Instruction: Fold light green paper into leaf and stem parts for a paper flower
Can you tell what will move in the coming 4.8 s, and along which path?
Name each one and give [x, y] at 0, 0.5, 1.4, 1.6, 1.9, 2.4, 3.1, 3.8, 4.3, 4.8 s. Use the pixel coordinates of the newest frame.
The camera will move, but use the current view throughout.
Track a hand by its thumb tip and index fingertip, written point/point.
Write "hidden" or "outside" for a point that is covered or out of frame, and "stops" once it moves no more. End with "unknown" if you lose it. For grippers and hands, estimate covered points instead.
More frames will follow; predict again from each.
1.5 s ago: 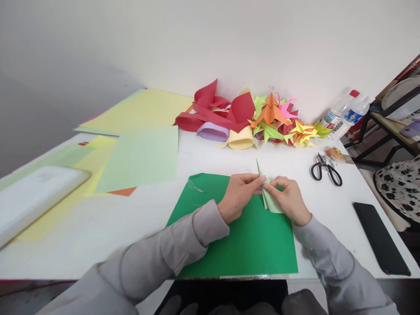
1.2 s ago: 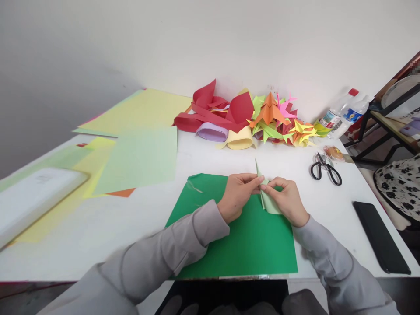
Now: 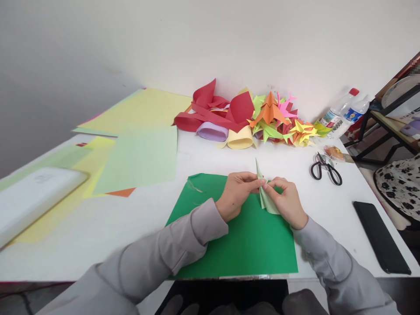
folded light green paper: [265, 192] [262, 179] [264, 174] [265, 174] [267, 175] [265, 173] [263, 174] [260, 172] [261, 176] [264, 176]
left hand: [270, 181]/[265, 182] [262, 170]/[258, 173] [257, 164]/[252, 167] [258, 167]/[253, 169] [259, 167]/[254, 169] [256, 166]/[251, 170] [257, 165]/[253, 167] [251, 164]/[247, 166] [258, 165]/[252, 169] [263, 170]/[260, 168]
right hand: [263, 184]/[264, 193] [262, 182]/[262, 183] [265, 179]/[261, 177] [265, 178]/[263, 178] [265, 179]/[268, 179] [265, 179]/[278, 190] [265, 179]/[282, 185] [263, 179]/[274, 181] [269, 175]/[274, 169] [267, 180]/[269, 177]

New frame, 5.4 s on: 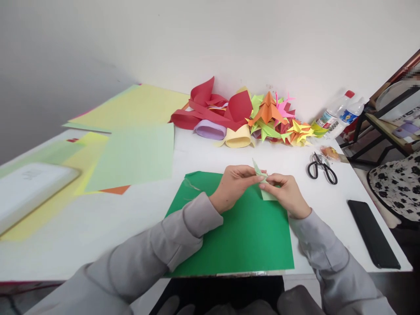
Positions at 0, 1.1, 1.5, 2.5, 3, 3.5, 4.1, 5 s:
folded light green paper: [262, 179] [262, 206] [261, 217] [254, 224] [257, 217] [251, 210] [250, 212] [266, 181]
left hand: [269, 178]/[266, 177] [269, 189]/[262, 195] [269, 197]/[262, 198] [268, 202]/[261, 200] [269, 197]/[263, 197] [268, 188]/[268, 191] [273, 179]/[268, 193] [265, 185]/[257, 199]
right hand: [260, 185]/[261, 186] [261, 184]/[265, 181] [266, 181]/[264, 183] [273, 178]/[268, 181] [268, 179]/[266, 182] [268, 176]/[268, 187] [267, 176]/[267, 185] [268, 184]/[267, 179]

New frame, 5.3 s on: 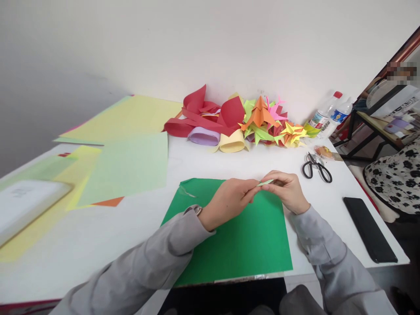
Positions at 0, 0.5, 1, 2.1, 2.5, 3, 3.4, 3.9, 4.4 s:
folded light green paper: [261, 184] [262, 184] [262, 184] [233, 218] [232, 220] [232, 219] [232, 219] [232, 219] [228, 222]
left hand: [259, 188]/[250, 202] [262, 188]/[251, 204] [262, 188]/[251, 205] [265, 186]/[261, 198] [260, 187]/[256, 200] [260, 180]/[258, 198] [262, 180]/[258, 198] [262, 182]/[261, 198] [262, 183]/[261, 195]

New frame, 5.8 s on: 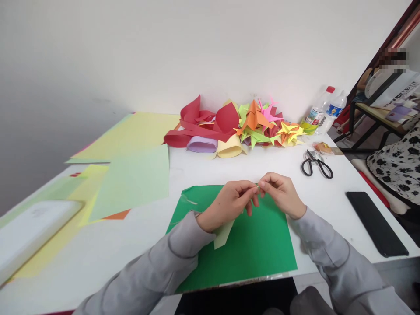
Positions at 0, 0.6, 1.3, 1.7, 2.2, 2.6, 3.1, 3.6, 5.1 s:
folded light green paper: [227, 227] [231, 222] [240, 211] [252, 206] [260, 211] [263, 213] [263, 212] [263, 210] [257, 209]
left hand: [261, 189]/[259, 202] [261, 187]/[258, 202] [252, 178]/[257, 185] [255, 178]/[254, 188] [247, 172]/[250, 179] [246, 170]/[248, 175] [247, 171]/[247, 174] [247, 170]/[245, 178] [249, 173]/[250, 185]
right hand: [258, 183]/[259, 189] [263, 179]/[262, 181] [262, 176]/[262, 184] [251, 189]/[250, 186] [252, 188]/[248, 196] [256, 188]/[252, 199] [256, 189]/[253, 201] [257, 189]/[255, 199] [247, 193]/[254, 197]

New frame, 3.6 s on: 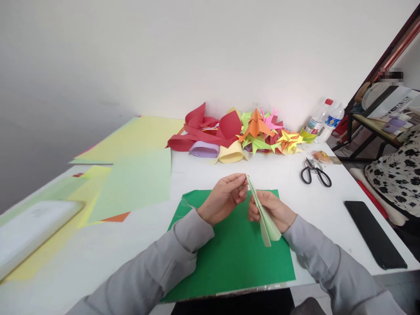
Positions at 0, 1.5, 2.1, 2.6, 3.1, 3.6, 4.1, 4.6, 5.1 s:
folded light green paper: [263, 216] [257, 215] [258, 210] [260, 201] [254, 210] [253, 209] [253, 203] [253, 206] [250, 212]
left hand: [248, 176]/[246, 184] [250, 179]/[250, 191] [257, 187]/[250, 194] [260, 191]/[256, 192] [253, 184]/[253, 189] [254, 185]/[253, 189] [257, 194]/[254, 193] [260, 195]/[255, 196] [262, 201]/[260, 200]
right hand: [257, 195]/[255, 205] [247, 199]/[254, 203] [250, 196]/[252, 198] [255, 192]/[261, 194] [256, 191]/[257, 195] [254, 194]/[255, 197] [257, 196]/[256, 197] [258, 194]/[259, 199] [261, 189]/[263, 195]

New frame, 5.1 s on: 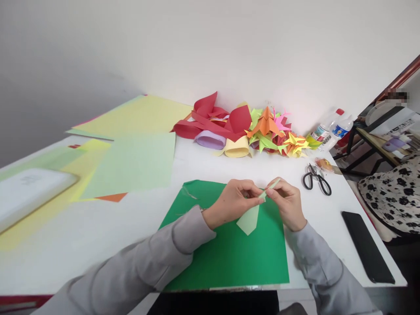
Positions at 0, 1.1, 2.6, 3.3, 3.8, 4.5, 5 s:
folded light green paper: [253, 211] [250, 215] [266, 195] [266, 191] [266, 189] stops
left hand: [266, 201]/[263, 199] [264, 198]/[260, 203] [260, 195]/[262, 203] [265, 194]/[264, 197] [265, 193]/[263, 194] [261, 188]/[260, 192] [262, 189]/[260, 192]
right hand: [267, 189]/[268, 195] [267, 191]/[268, 194] [260, 199]/[263, 195] [268, 194]/[271, 192] [273, 188]/[277, 188] [279, 183]/[281, 184] [280, 182]/[281, 183]

